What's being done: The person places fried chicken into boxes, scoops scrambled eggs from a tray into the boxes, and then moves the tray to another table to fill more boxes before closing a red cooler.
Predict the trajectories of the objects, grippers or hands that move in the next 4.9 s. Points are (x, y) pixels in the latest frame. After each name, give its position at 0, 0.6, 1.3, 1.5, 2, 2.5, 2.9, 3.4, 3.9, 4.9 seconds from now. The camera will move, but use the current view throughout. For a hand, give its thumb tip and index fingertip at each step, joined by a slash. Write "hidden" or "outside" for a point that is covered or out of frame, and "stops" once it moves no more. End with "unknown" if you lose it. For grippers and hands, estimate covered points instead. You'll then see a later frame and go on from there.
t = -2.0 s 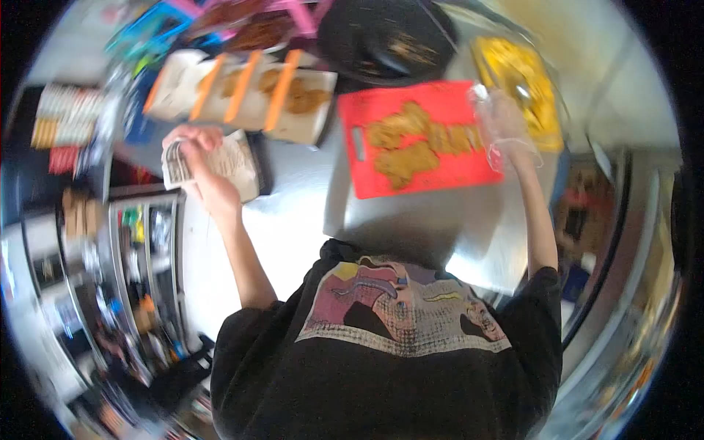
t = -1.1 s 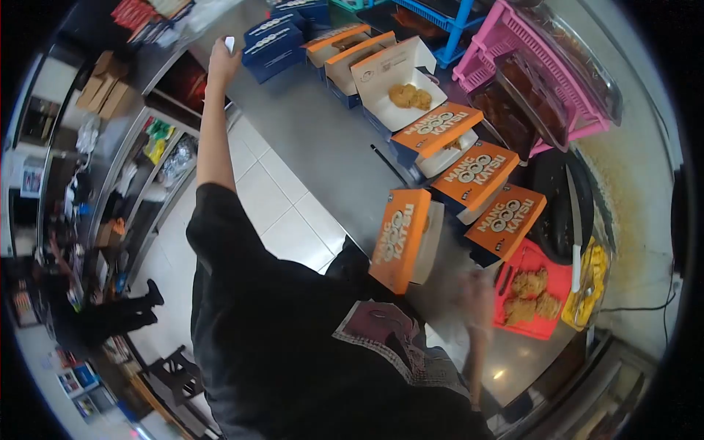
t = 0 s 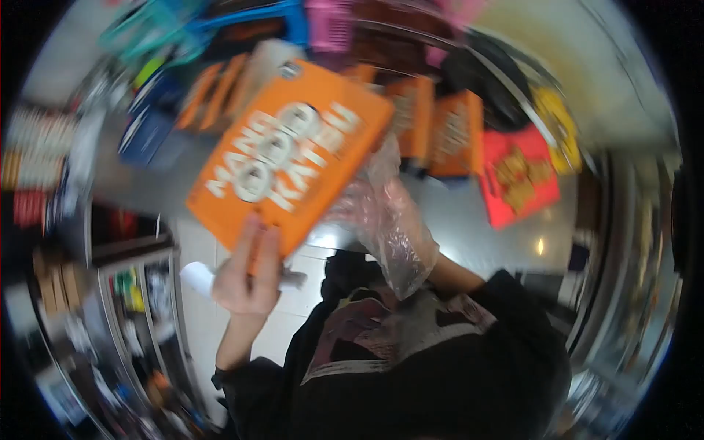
white paper receipt: (201, 277) (499, 241) (473, 245) (465, 242) (406, 274) (274, 218) (132, 128) (125, 170) (338, 269) (459, 275)
orange and blue takeout box: (275, 198) (244, 178) stops
orange and blue takeout box: (292, 154) (510, 233) (477, 240) (472, 242) (424, 256) (331, 209) (306, 194) stops
orange and blue takeout box: (143, 136) (143, 136) (143, 136) (143, 136) (143, 136) (143, 136) (151, 124) (160, 126) (429, 148) (441, 250)
sliced fried chicken cutlet: (538, 172) (538, 172) (526, 172) (537, 170) (419, 238) (332, 197) (323, 187) stops
left hand: (273, 240)/(266, 229) (511, 247)/(511, 214) (487, 246)/(477, 231) (481, 245)/(469, 232) (421, 270)/(418, 276) (291, 216)/(285, 227) (137, 130)/(123, 118) (147, 152)/(132, 138) (421, 240)/(422, 195) (474, 272)/(463, 269)
right hand: (374, 182)/(359, 156) (541, 236)/(549, 216) (528, 167)/(537, 165) (538, 162)/(543, 166) (431, 235)/(421, 228) (372, 227)/(376, 205) (354, 216)/(360, 196) (425, 216)/(428, 203) (474, 216)/(473, 174) (519, 201)/(542, 175)

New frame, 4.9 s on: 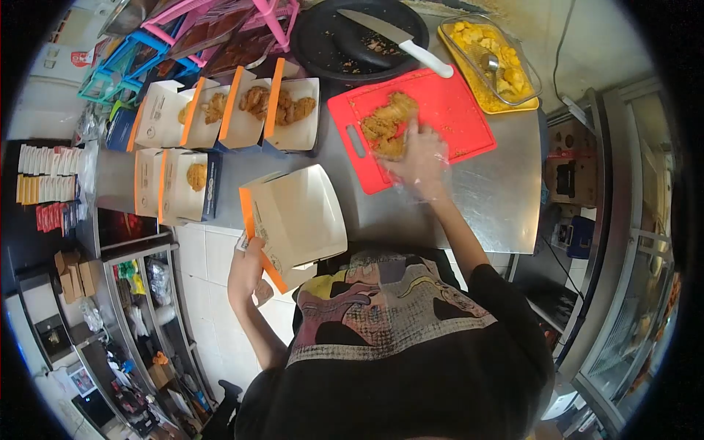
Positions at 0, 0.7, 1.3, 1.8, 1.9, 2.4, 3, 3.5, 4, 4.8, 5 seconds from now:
white paper receipt: (243, 242) hidden hidden (201, 213) (194, 206) (93, 145) (96, 170) (105, 206) (304, 231) (253, 299) (246, 287)
orange and blue takeout box: (295, 223) (301, 211) (286, 210) (242, 201) (243, 196) (202, 194) stops
orange and blue takeout box: (121, 129) (121, 129) (121, 129) (121, 129) (121, 129) (121, 129) (104, 127) (170, 122) (328, 186) (283, 233) (277, 221)
fried chicken cutlet: (393, 146) (366, 161) (338, 177) (241, 196) (245, 189) hidden hidden (215, 183) stops
fried chicken cutlet: (387, 117) (387, 117) (387, 117) (387, 117) (387, 117) (387, 117) (387, 117) (387, 117) (387, 117) (388, 112) (401, 100)
left hand: (259, 240)/(266, 238) (277, 232)/(277, 231) (261, 230)/(267, 243) (210, 207)/(219, 224) (199, 203)/(206, 207) (97, 151)/(93, 148) (107, 145)/(94, 141) (146, 172)/(126, 149) (324, 234)/(282, 167) (249, 242)/(258, 246) (243, 231)/(252, 238)
right hand: (385, 156)/(420, 115) (409, 136)/(410, 118) (315, 171)/(310, 173) (262, 194)/(272, 168) (270, 196)/(281, 176) (237, 199)/(248, 186) (227, 201)/(245, 186) (175, 192)/(190, 160) (324, 219)/(356, 178) (369, 120)/(390, 106) (383, 102)/(405, 98)

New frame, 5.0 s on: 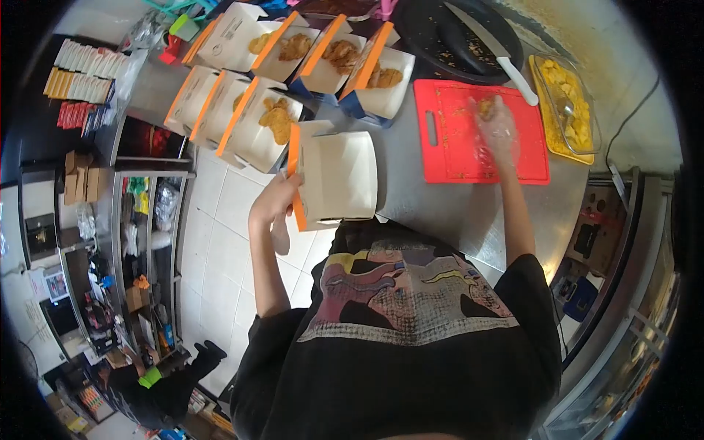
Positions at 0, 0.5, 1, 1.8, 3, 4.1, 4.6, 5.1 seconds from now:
white paper receipt: (280, 234) (269, 214) (265, 122) (511, 173) (560, 127) stops
orange and blue takeout box: (333, 177) (328, 160) (317, 146) stops
fried chicken cutlet: (484, 108) (343, 157) (323, 133) (332, 130) stops
small metal scoop: (568, 110) (568, 110) (569, 111) (572, 111) (554, 80) (560, 103) (557, 122) (563, 112)
left hand: (299, 174)/(303, 185) (297, 158)/(298, 172) (279, 133)/(280, 111) (524, 175)/(528, 163) (561, 134)/(551, 107) stops
right hand: (472, 103)/(492, 107) (331, 145)/(341, 145) (351, 166)/(372, 149) (583, 138)/(585, 150) (562, 94)/(561, 95) (567, 97)/(572, 101) (561, 112)/(565, 111) (571, 104)/(576, 107)

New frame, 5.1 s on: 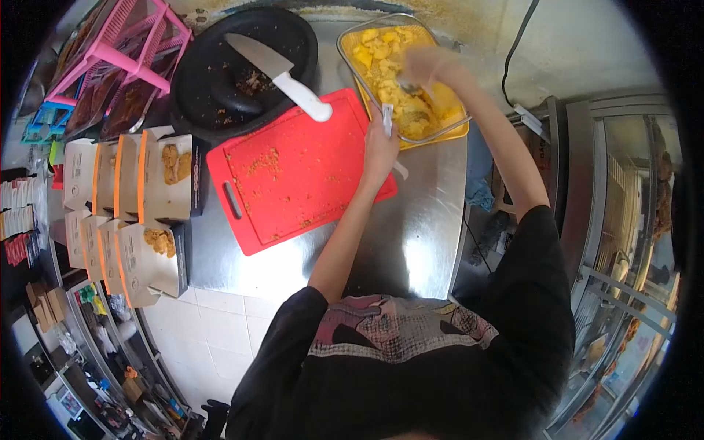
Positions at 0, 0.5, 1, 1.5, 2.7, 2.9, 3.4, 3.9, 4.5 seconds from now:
small metal scoop: (408, 84) (416, 58) (424, 76) (417, 81) (395, 102) (385, 84) (401, 58) (385, 59) (396, 120)
left hand: (394, 126)/(370, 101) (393, 126)/(369, 100) (395, 127)/(372, 99) (387, 122)/(368, 97) (382, 120)/(363, 92) (383, 119)/(365, 92) (387, 122)/(365, 93) (401, 142)/(373, 111) (400, 144)/(380, 131)
right hand: (404, 75)/(417, 73) (414, 54)/(424, 50) (425, 72)/(417, 61) (417, 78)/(425, 73) (391, 89)/(392, 86) (381, 81)/(393, 79) (395, 55)/(406, 49) (403, 68)/(405, 68) (409, 131)/(411, 129)

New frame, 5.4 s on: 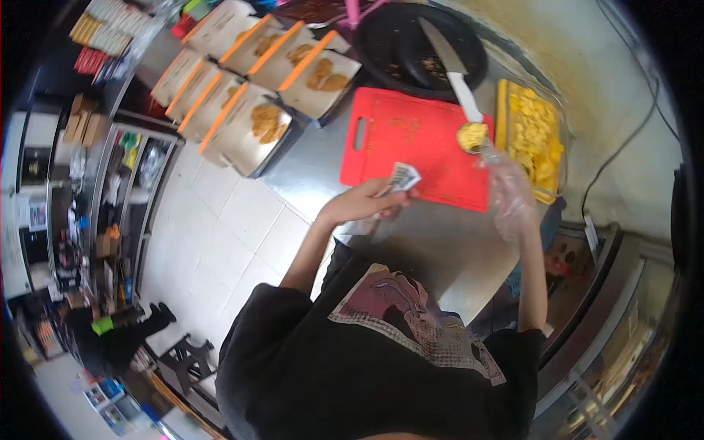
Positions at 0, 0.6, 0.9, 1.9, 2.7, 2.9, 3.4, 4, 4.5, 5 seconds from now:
white paper receipt: (401, 179) (235, 170) (236, 167) (505, 164) (501, 160) (501, 157) (413, 204) (313, 163) (403, 166) (463, 175)
small metal scoop: (473, 137) (274, 121) (273, 111) (521, 137) (514, 163) (527, 156) (410, 80) (343, 60) (384, 47) (540, 115)
left hand: (405, 196)/(413, 193) (240, 166)/(240, 170) (241, 166)/(241, 169) (515, 181)/(505, 147) (510, 181)/(503, 146) (510, 180)/(503, 143) (413, 227)/(418, 204) (316, 179)/(324, 158) (406, 185)/(411, 158) (472, 192)/(475, 175)
right hand: (498, 158)/(488, 158) (301, 141)/(295, 132) (287, 134)/(287, 127) (533, 151)/(533, 155) (523, 181)/(521, 185) (541, 174)/(534, 177) (431, 100)/(425, 105) (367, 81)/(364, 75) (402, 65)/(391, 67) (544, 134)/(545, 132)

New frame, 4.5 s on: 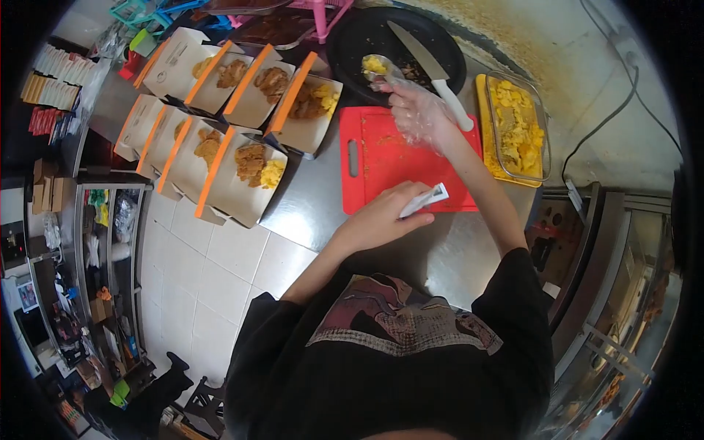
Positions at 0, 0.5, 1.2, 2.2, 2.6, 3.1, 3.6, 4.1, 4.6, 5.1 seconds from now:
white paper receipt: (425, 200) (473, 192) (502, 163) (493, 155) (495, 156) (447, 203) (242, 209) (233, 208) (228, 201) (487, 175)
orange and blue takeout box: (242, 177) (242, 177) (242, 177) (242, 177) (242, 177) (242, 177) (240, 180) (230, 183) (222, 179) (290, 178)
small metal scoop: (376, 68) (527, 114) (519, 125) (513, 161) (511, 153) (495, 133) (194, 149) (195, 144) (261, 87) (533, 126)
left hand: (433, 220)/(430, 190) (484, 207)/(482, 188) (509, 175)/(497, 143) (504, 173)/(495, 148) (505, 177)/(497, 149) (445, 215)/(450, 191) (247, 217)/(237, 205) (241, 224)/(216, 192) (239, 211)/(218, 177) (501, 177)/(497, 172)
right hand: (399, 86)/(387, 89) (533, 132)/(533, 129) (530, 136)/(529, 137) (523, 181)/(524, 179) (529, 164)/(524, 169) (519, 156)/(511, 148) (223, 140)/(224, 141) (225, 143)/(208, 137) (296, 100)/(288, 110) (540, 138)/(537, 132)

